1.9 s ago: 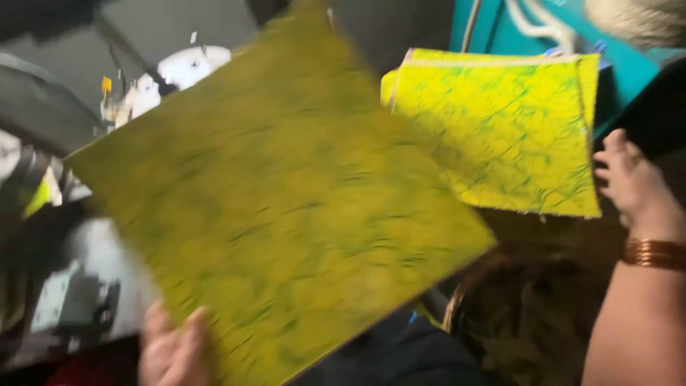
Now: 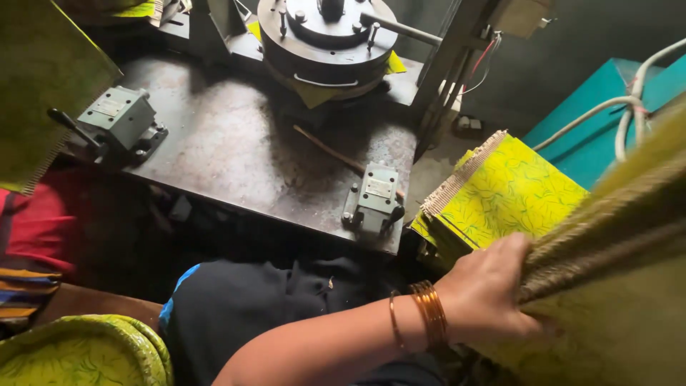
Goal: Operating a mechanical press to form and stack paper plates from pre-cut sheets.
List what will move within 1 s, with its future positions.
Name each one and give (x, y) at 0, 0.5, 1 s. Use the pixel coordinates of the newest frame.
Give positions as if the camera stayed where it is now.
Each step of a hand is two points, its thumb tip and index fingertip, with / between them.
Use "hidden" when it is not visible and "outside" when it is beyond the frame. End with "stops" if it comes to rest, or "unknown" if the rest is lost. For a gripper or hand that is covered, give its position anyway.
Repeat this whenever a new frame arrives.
bundle of yellow-green paper sheets: (616, 284) (561, 275) (401, 204)
left hand: (556, 336)/(525, 253) (490, 313)/(429, 259) (325, 311)/(290, 222)

